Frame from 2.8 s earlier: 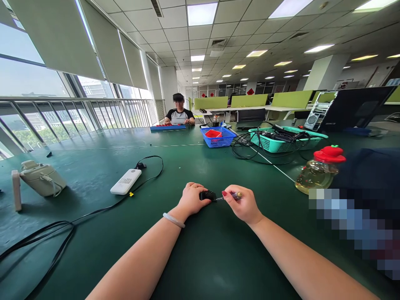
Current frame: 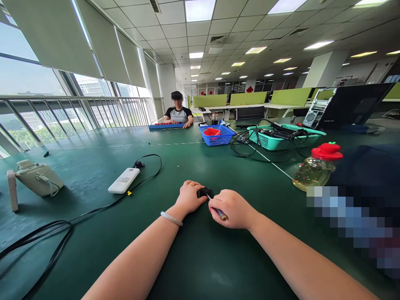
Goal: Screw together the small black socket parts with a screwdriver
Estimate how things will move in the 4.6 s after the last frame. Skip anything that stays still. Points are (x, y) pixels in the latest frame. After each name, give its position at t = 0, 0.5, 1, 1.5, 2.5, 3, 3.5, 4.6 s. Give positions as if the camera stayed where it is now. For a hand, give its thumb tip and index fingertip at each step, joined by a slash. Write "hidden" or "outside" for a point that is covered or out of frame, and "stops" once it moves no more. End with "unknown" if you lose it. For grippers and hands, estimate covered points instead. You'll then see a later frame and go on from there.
slim screwdriver: (217, 209) (213, 210) (214, 208) (218, 203) (222, 208) (232, 189) (229, 189) (222, 199)
small black socket insert: hidden hidden hidden hidden (212, 193) (217, 186) stops
right hand: (213, 207)/(215, 212) (209, 212)/(213, 215) (208, 208)/(213, 212) (211, 199)/(215, 206) (214, 201)/(220, 209) (227, 181)/(229, 194) (225, 179)/(227, 192) (215, 196)/(220, 205)

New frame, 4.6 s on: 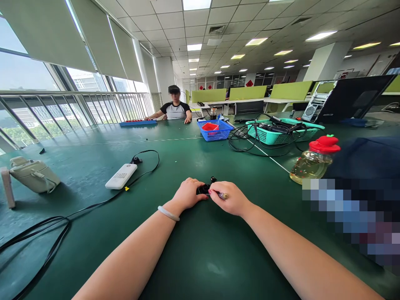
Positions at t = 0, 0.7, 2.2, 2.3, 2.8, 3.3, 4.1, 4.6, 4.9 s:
slim screwdriver: (217, 193) (221, 186) (218, 185) (218, 185) (235, 178) (232, 180) (230, 180) (233, 178) (235, 178)
black socket housing: (202, 190) (205, 186) (203, 187) (202, 187) (202, 187) (203, 187) (208, 190) (209, 194) (188, 206)
left hand: (207, 196)/(206, 187) (207, 193)/(208, 181) (205, 190)/(205, 186) (205, 190)/(205, 186) (204, 189)/(206, 185) (204, 189)/(208, 182) (211, 193)/(213, 185) (213, 196)/(213, 193) (192, 209)/(191, 206)
right hand: (211, 190)/(216, 199) (214, 179)/(218, 189) (214, 182)/(217, 188) (215, 181)/(216, 188) (235, 168)/(234, 181) (231, 169)/(230, 183) (228, 169)/(228, 182) (233, 167)/(232, 179) (234, 167)/(232, 179)

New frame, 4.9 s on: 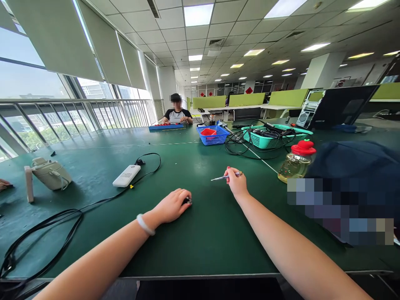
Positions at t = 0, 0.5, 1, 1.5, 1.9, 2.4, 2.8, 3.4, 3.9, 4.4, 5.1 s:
black socket housing: (186, 200) (107, 202) (107, 205) (106, 209) (105, 212) (105, 211) (104, 209) (106, 209) (105, 209) (102, 212) (104, 209)
black square socket frame: hidden (137, 194) (137, 194) (133, 199) (119, 201) stops
left hand: (189, 202)/(189, 201) (118, 200)/(115, 198) (125, 197)/(128, 191) (135, 203)/(132, 201) (107, 192)/(104, 191) (106, 202)/(108, 197) (104, 204)/(109, 195) (107, 206)/(110, 199) (106, 207)/(111, 201) (111, 208)/(110, 202) (114, 204)/(106, 198)

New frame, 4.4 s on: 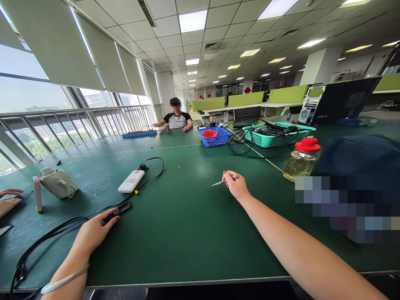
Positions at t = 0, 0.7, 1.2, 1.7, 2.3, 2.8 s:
black square socket frame: (124, 208) (124, 208) (130, 208) (103, 204) (112, 214) hidden
left hand: (117, 215)/(115, 209) (119, 211)/(112, 205) (125, 210)/(125, 213) (104, 207)/(98, 199) (108, 218)/(108, 207) (104, 219)/(109, 210)

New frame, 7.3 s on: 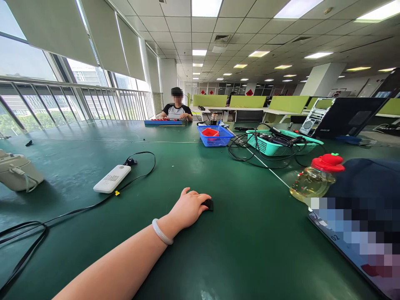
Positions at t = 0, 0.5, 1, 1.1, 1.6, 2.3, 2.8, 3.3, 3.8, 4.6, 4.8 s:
slim screwdriver: hidden hidden (241, 191) (230, 210) (222, 231) (217, 235) (220, 230) (221, 229) (222, 229) (225, 223) (230, 213)

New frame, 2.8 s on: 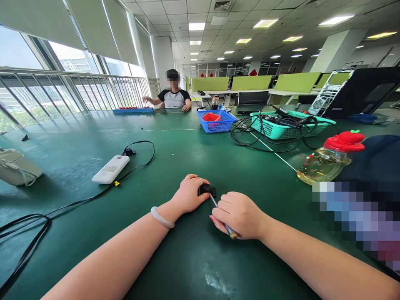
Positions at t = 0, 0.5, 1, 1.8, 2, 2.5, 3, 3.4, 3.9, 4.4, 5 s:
slim screwdriver: (223, 217) (223, 216) (224, 215) (227, 209) (233, 199) (230, 178) (232, 179) (232, 186) (219, 217) (223, 209) (229, 192)
small black socket insert: hidden hidden hidden hidden hidden hidden hidden hidden hidden (211, 186) (216, 177)
right hand: (213, 214)/(222, 221) (213, 213)/(222, 220) (215, 211)/(223, 219) (219, 204)/(225, 213) (225, 193)/(227, 203) (230, 172)/(226, 177) (234, 170)/(231, 176) (232, 183)/(228, 190) (216, 218)/(217, 220) (221, 210)/(218, 212) (228, 193)/(223, 196)

